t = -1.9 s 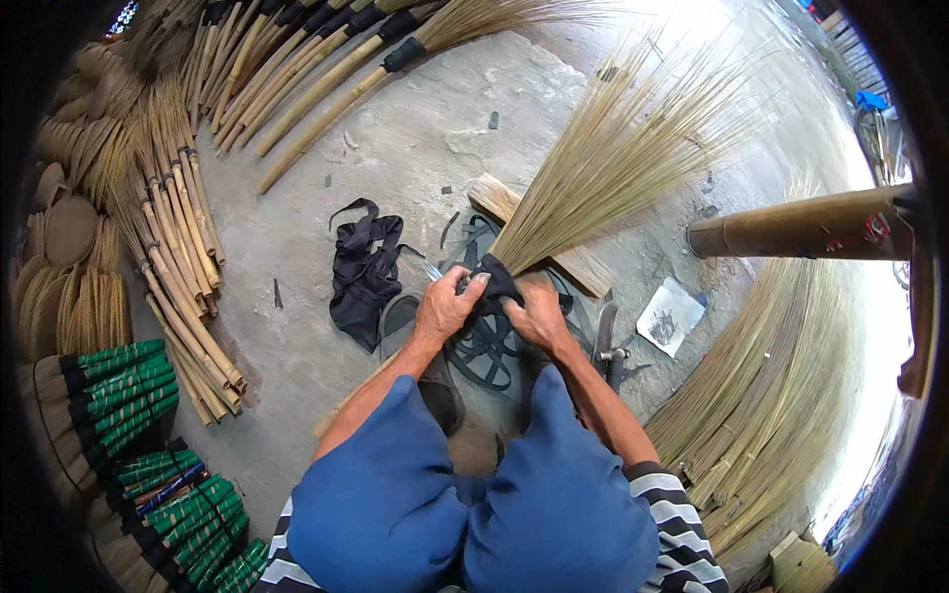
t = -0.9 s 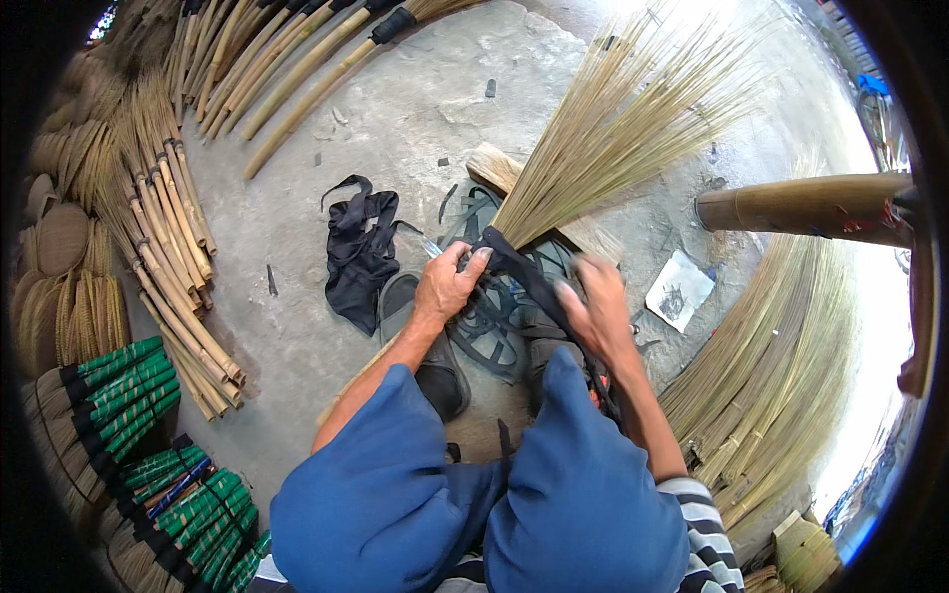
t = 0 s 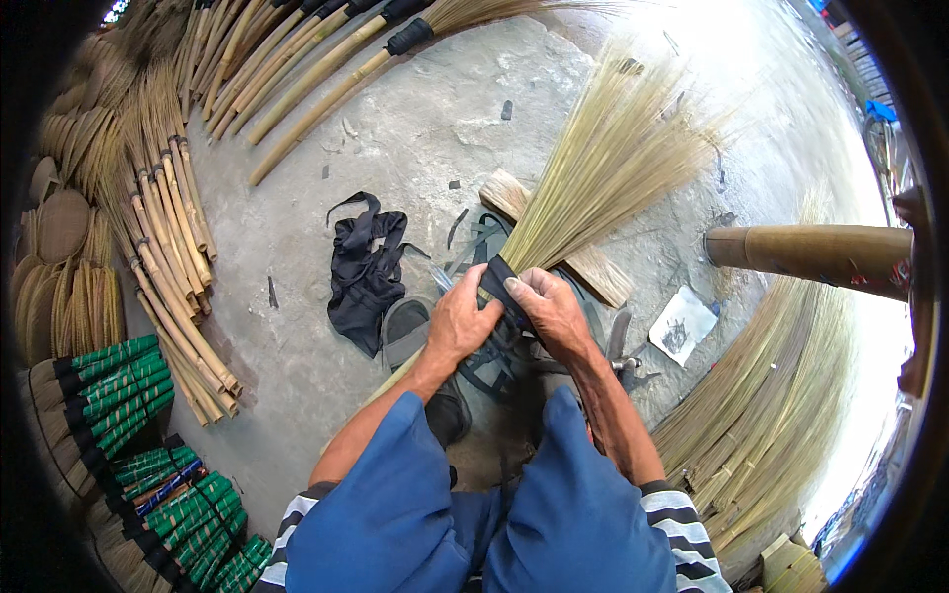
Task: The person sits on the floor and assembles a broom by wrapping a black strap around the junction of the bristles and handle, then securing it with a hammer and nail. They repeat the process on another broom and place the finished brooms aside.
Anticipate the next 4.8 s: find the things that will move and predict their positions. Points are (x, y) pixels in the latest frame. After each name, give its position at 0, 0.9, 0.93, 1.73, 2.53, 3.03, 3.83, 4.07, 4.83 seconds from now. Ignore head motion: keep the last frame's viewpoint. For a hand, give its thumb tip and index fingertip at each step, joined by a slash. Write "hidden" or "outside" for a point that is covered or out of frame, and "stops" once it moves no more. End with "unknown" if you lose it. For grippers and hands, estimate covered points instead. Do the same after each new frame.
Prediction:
grass broom with bamboo handle: (564, 200) (567, 209) (567, 210) (548, 191) (549, 198) (575, 209) (582, 213) (582, 213) (574, 216)
black fabric strap: (503, 288) (506, 294) (507, 295) (486, 279) (496, 288) (510, 292) (512, 291) (512, 291) (521, 311)
left hand: (498, 302)/(482, 265) (479, 305)/(474, 297) (480, 305)/(474, 297) (479, 291)/(463, 262) (484, 302)/(470, 268) (491, 300)/(484, 275) (499, 308)/(490, 271) (503, 308)/(497, 264) (498, 304)/(483, 275)
right hand: (509, 281)/(511, 296) (531, 297)/(526, 308) (535, 297)/(531, 307) (507, 289)/(507, 296) (522, 298)/(523, 303) (530, 294)/(529, 306) (539, 292)/(541, 304) (532, 289)/(540, 305) (540, 296)/(536, 306)

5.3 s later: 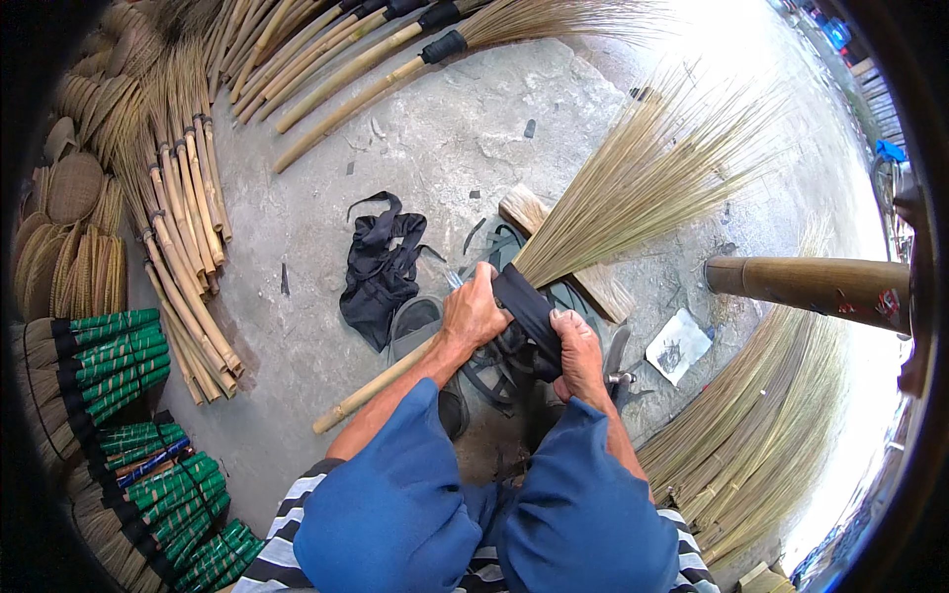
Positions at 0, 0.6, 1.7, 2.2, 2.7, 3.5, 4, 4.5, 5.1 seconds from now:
grass broom with bamboo handle: (581, 225) (599, 228) (593, 216) (588, 216) (588, 211) (590, 211) (586, 214) (580, 204) (590, 222)
black fabric strap: (526, 311) (531, 295) (521, 279) (524, 279) (526, 282) (519, 272) (529, 300) (516, 295) (534, 304)
left hand: (506, 304)/(491, 276) (525, 318)/(520, 294) (516, 251)/(517, 279) (506, 244)/(501, 249) (517, 250)/(512, 249) (528, 270)/(513, 249) (531, 274)/(509, 249) (527, 269)/(502, 241) (537, 284)/(512, 252)
right hand: (554, 311)/(551, 323) (551, 298)/(555, 325) (529, 276)/(544, 291) (535, 277)/(538, 294) (532, 273)/(533, 294) (538, 281)/(533, 299) (578, 335)/(579, 352) (681, 352)/(684, 352) (674, 344)/(682, 341)

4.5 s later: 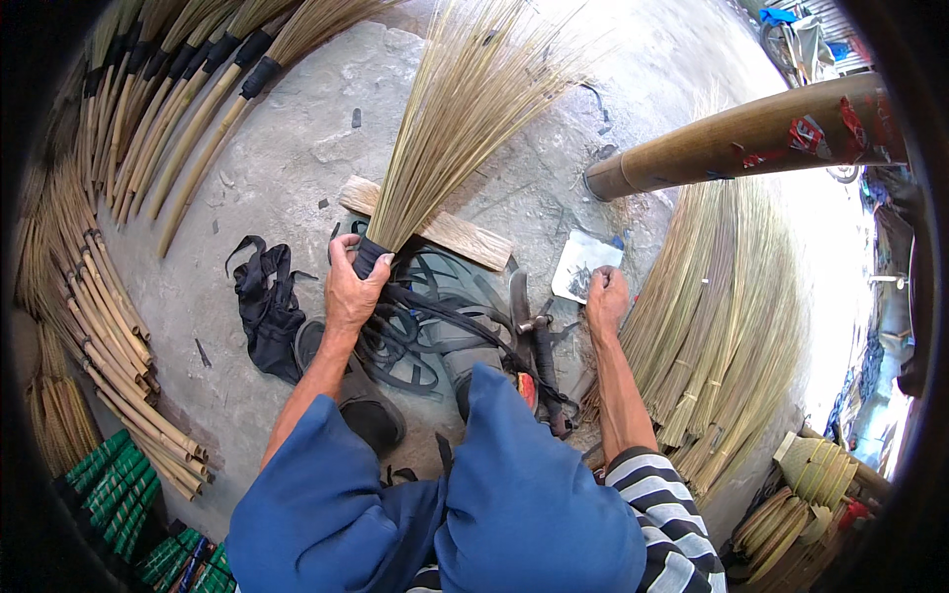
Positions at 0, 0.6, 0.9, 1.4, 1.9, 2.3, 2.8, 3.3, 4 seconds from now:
grass broom with bamboo handle: (418, 170) (434, 184) (446, 187) (446, 185) (439, 187) (433, 191) (435, 191) (436, 184) (437, 183)
black fabric strap: (389, 285) (409, 286) (412, 280) (410, 280) (400, 272) (400, 270) (399, 272) (394, 273) (406, 285)
hammer with black handle: (544, 363) (544, 363) (544, 363) (544, 363) (544, 363) (544, 363) (544, 363) (544, 363) (549, 341)
left hand: (387, 256)/(357, 238) (403, 266)/(370, 244) (417, 270)/(387, 243) (413, 268)/(387, 242) (410, 267)/(386, 241) (411, 269)/(389, 243) (411, 270)/(395, 247) (405, 270)/(400, 255) (410, 267)/(403, 256)
right hand: (596, 273)/(600, 271) (587, 267)/(594, 262) (601, 261)/(607, 258) (551, 260)/(553, 254) (420, 258)/(429, 256) (421, 261)/(429, 260) (417, 263)/(425, 259) (403, 265)/(412, 259) (548, 366)/(562, 352)

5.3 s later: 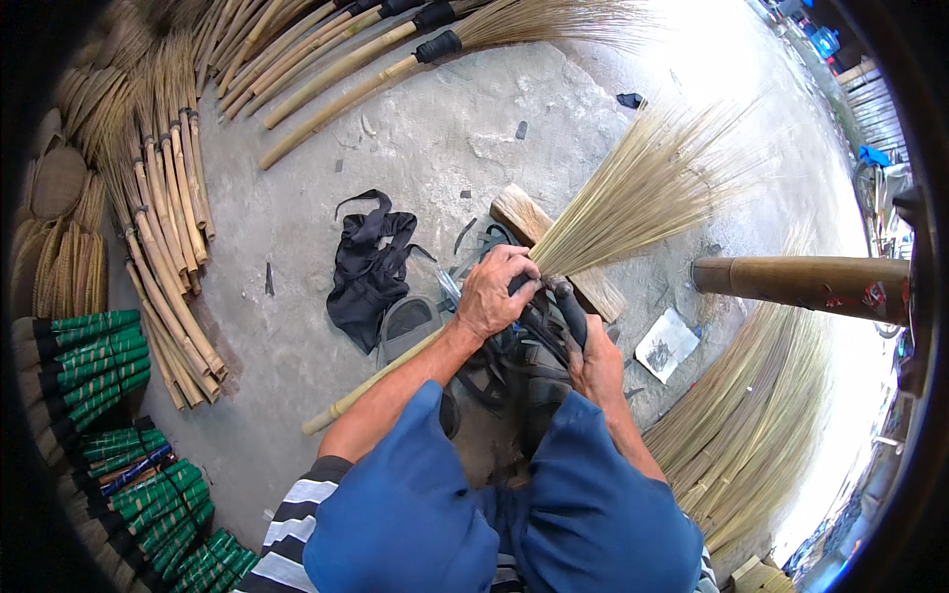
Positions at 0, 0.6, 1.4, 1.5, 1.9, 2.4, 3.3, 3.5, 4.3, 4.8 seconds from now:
black fabric strap: (529, 301) (526, 287) (524, 286) (524, 284) (528, 287) (526, 304) (526, 289) (526, 287) stops
hammer with black handle: (571, 311) (572, 311) (573, 313) (568, 313) (595, 342) hidden hidden hidden hidden hidden
left hand: (536, 288)/(532, 267) (539, 291)/(520, 253) (532, 297)/(517, 252) (532, 296)/(515, 251) (529, 297)/(513, 257) (506, 319)/(500, 270) (494, 288)/(501, 271) (492, 288)/(497, 274) (505, 294)/(493, 251) (489, 291)/(492, 280)
right hand: (566, 340)/(580, 322) (569, 343)/(584, 322) (568, 340)/(578, 324) (567, 343)/(579, 326) (590, 362)/(598, 355) (578, 372)/(595, 351) (532, 319)/(536, 333) (544, 308)/(553, 322) (548, 281)/(543, 283) (554, 292)/(550, 300)

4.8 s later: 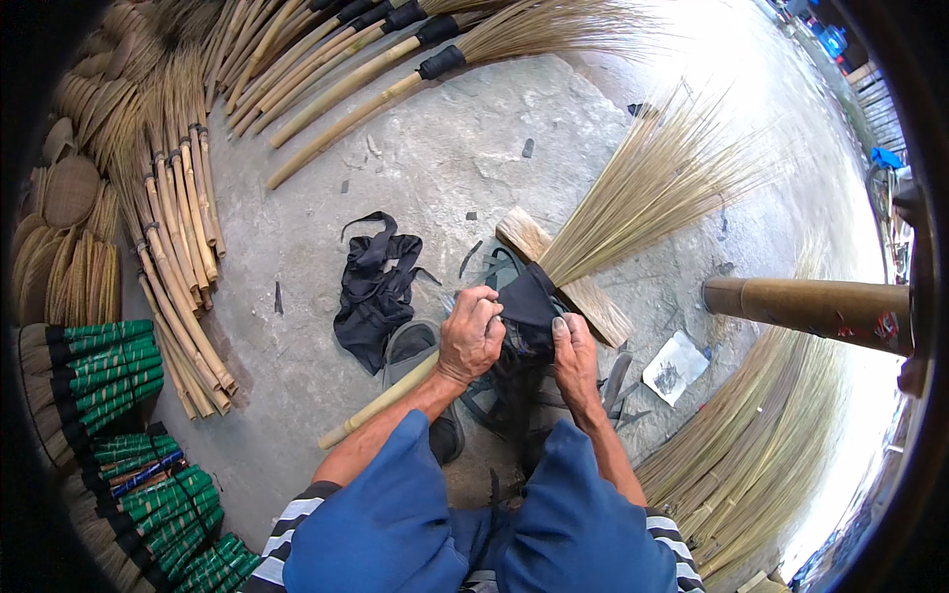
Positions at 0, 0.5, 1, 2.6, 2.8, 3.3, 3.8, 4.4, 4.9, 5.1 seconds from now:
grass broom with bamboo handle: (590, 231) (566, 217) (601, 256) (591, 242) (582, 238) (588, 237) (592, 237) (591, 244) (580, 234) (580, 233)
black fabric strap: (528, 305) (513, 292) (535, 320) (532, 324) (525, 309) (532, 304) (524, 307) (528, 317) (520, 295) (518, 294)
left hand: (493, 317)/(496, 307) (492, 324)/(478, 304) (502, 340)/(497, 310) (506, 330)/(489, 323) (503, 328)/(493, 316) (518, 327)/(495, 283) (493, 327)/(497, 316) (497, 328)/(493, 314) (495, 324)/(485, 308) (494, 321)/(484, 296)
right hand: (558, 317)/(556, 325) (529, 291)/(531, 312) (557, 320)/(542, 330) (555, 332)/(537, 334) (547, 324)/(536, 333) (558, 302)/(542, 313) (549, 323)/(552, 331) (553, 324)/(546, 331) (526, 310)/(531, 321) (531, 320)/(530, 319)

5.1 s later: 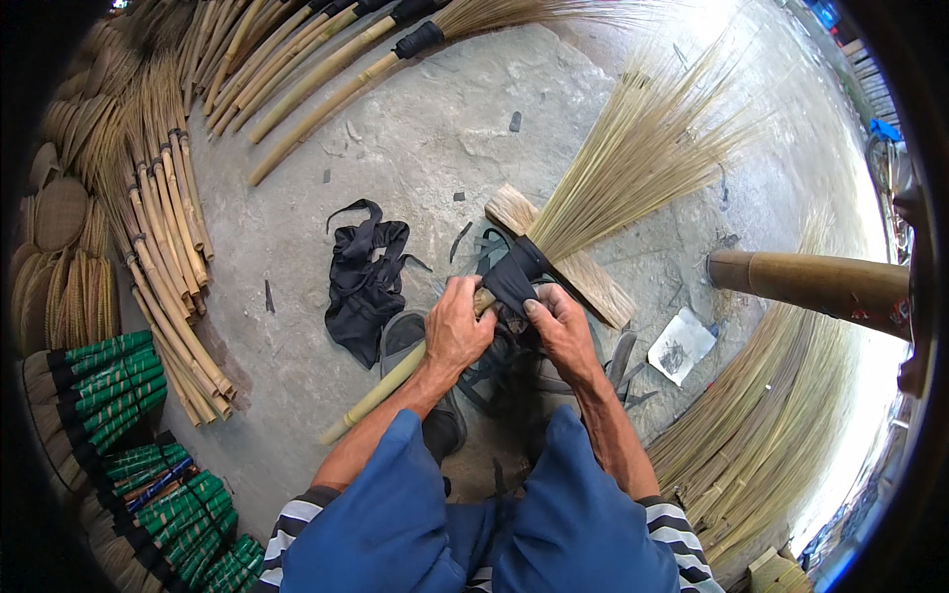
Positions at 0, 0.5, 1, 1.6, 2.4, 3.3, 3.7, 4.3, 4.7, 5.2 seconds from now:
grass broom with bamboo handle: (575, 209) (588, 215) (590, 218) (592, 215) (595, 229) (593, 221) (588, 218) (586, 217) (582, 217) (564, 194)
black fabric strap: (513, 277) (527, 278) (529, 279) (529, 282) (533, 290) (525, 285) (529, 281) (525, 293) (521, 288) (503, 260)
left hand: (489, 306)/(477, 281) (496, 314)/(489, 295) (503, 311)/(490, 275) (502, 313)/(498, 301) (510, 315)/(500, 291) (498, 314)/(488, 293) (500, 320)/(494, 304) (504, 310)/(485, 306) (502, 307)/(483, 299) (481, 295)/(467, 278)
right hand: (527, 304)/(527, 303) (532, 287)/(529, 305) (550, 291)/(544, 297) (539, 301)/(539, 312) (541, 320)/(544, 338) (529, 309)/(531, 313) (521, 303)/(535, 321) (541, 307)/(537, 320) (543, 313)/(547, 333) (503, 282)/(512, 300)

